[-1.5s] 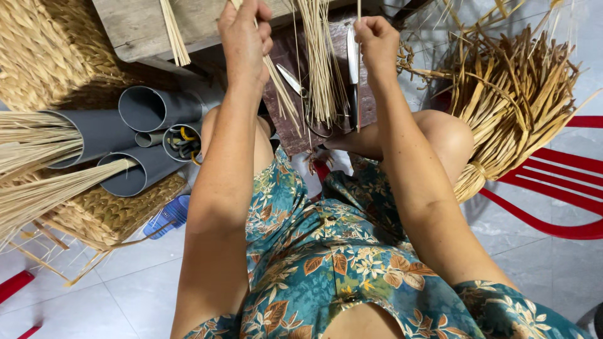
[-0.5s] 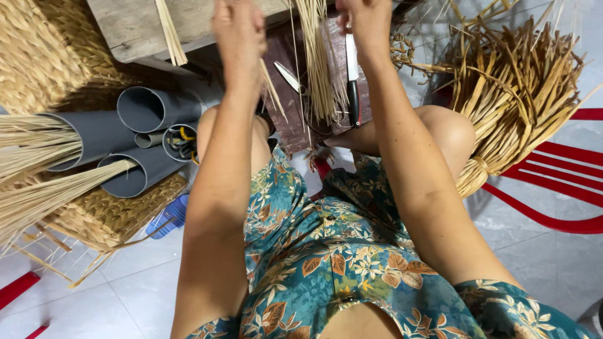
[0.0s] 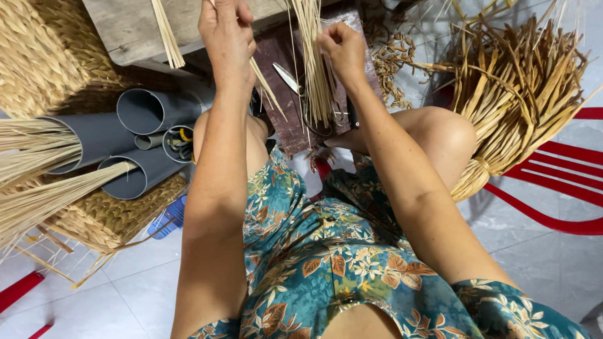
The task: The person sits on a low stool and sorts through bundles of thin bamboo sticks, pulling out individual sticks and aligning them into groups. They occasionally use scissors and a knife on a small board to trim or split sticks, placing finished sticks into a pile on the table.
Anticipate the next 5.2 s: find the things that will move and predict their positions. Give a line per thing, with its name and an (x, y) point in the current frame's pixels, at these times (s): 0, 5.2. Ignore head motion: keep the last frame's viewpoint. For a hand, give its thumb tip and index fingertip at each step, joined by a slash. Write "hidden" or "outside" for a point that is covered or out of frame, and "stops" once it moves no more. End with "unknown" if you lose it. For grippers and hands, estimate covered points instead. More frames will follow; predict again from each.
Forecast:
tied bundle of thin bamboo sticks: (245, 47) (269, 69)
left hand: outside/(235, 6) outside/(244, 19)
right hand: (315, 27)/(317, 29) (330, 46)/(310, 39)

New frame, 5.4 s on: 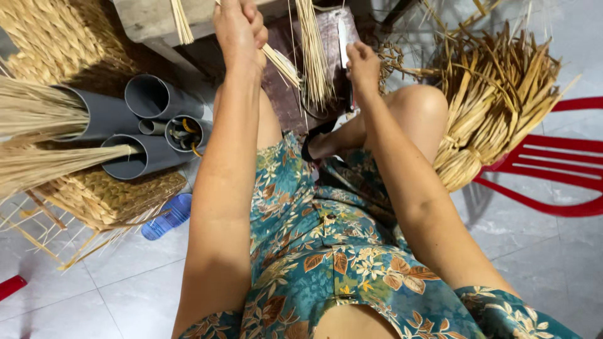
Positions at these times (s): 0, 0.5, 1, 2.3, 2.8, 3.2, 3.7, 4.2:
tied bundle of thin bamboo sticks: (259, 43) (256, 21) (255, 23) (270, 31) (259, 27) (261, 28) outside outside
loose pile of thin bamboo sticks: (313, 49) (302, 17) (306, 36) (311, 22) stops
slim bunch of thin bamboo sticks: hidden hidden hidden (331, 22) (351, 29) (361, 12) (349, 17) hidden
right hand: (342, 24)/(347, 19) (283, 52)/outside (303, 36)/(300, 32) (329, 19)/(332, 24) (351, 14)/(340, 12) (364, 7)/(354, 1) (344, 2)/outside outside

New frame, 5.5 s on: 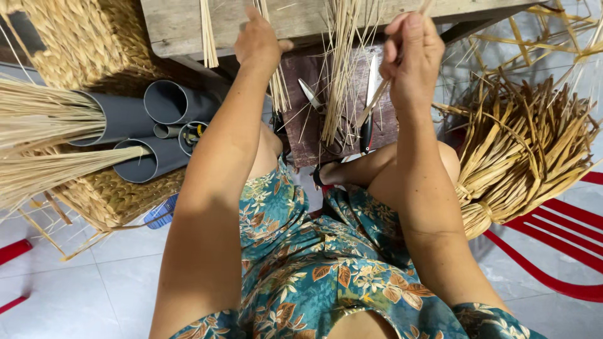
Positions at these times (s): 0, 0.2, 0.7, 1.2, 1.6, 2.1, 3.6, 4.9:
tied bundle of thin bamboo sticks: (270, 52) (262, 51) (306, 59) (346, 71) (331, 76) hidden (247, 64) (247, 64)
slim bunch of thin bamboo sticks: (396, 66) (389, 68) (369, 61) (374, 63) (378, 66) (408, 79) (381, 91) hidden
left hand: (278, 31)/(248, 3) (260, 22)/(243, 2) (312, 42)/(317, 48) (339, 58)/(345, 65) (326, 44)/(334, 52) unknown
right hand: (419, 18)/(395, 33) (407, 19)/(384, 34) (359, 35)/(348, 24) (357, 34)/(357, 44) (381, 28)/(371, 39) (447, 25)/(430, 36) (393, 33)/(390, 53) unknown

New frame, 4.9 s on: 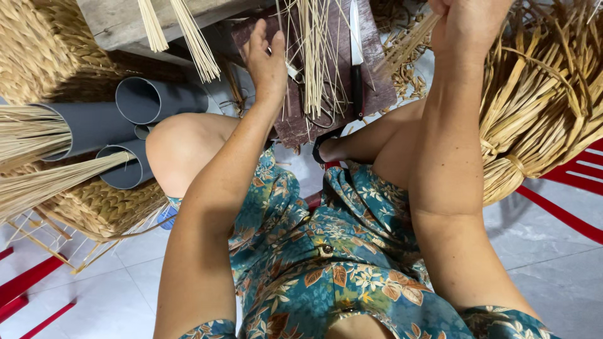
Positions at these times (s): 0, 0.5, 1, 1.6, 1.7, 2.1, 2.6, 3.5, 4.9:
loose pile of thin bamboo sticks: (313, 52) (309, 48) (312, 59) (306, 55) (306, 52) (306, 51) (304, 57) (303, 57) (294, 61)
slim bunch of thin bamboo sticks: hidden (379, 55) (384, 58) (370, 43) (377, 41) (395, 52) (381, 52) (339, 28) (196, 76)
left hand: (281, 25)/(261, 10) (322, 43)/(299, 27) (308, 30)/(313, 24) (317, 29)/(313, 34) (316, 32)/(313, 36) (306, 33)/(311, 37) (298, 33)/(306, 33) (307, 31)/(305, 36) (155, 18)/(180, 32)

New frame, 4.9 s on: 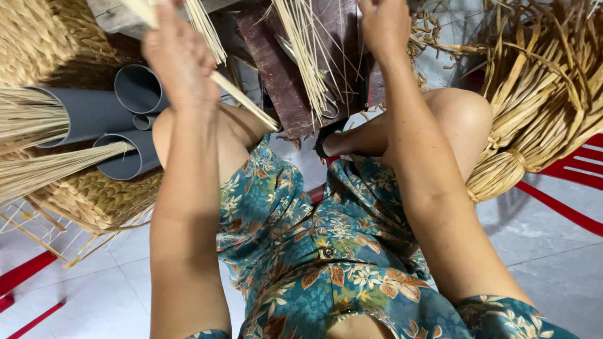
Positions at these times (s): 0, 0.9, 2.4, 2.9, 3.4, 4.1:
slim bunch of thin bamboo sticks: (200, 64) (270, 62) hidden hidden (233, 21) (267, 48)
left hand: (160, 1)/(184, 17) (259, 20)/(273, 14) unknown

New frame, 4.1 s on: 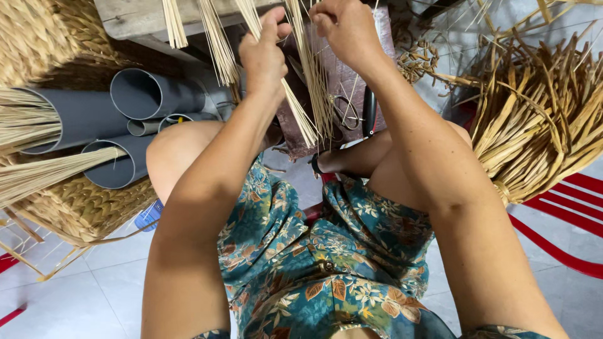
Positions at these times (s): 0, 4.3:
loose pile of thin bamboo sticks: (311, 66) (307, 54)
slim bunch of thin bamboo sticks: (273, 64) (257, 47)
left hand: (270, 13)/(279, 8) (260, 1)/outside
right hand: (318, 16)/(314, 12) outside

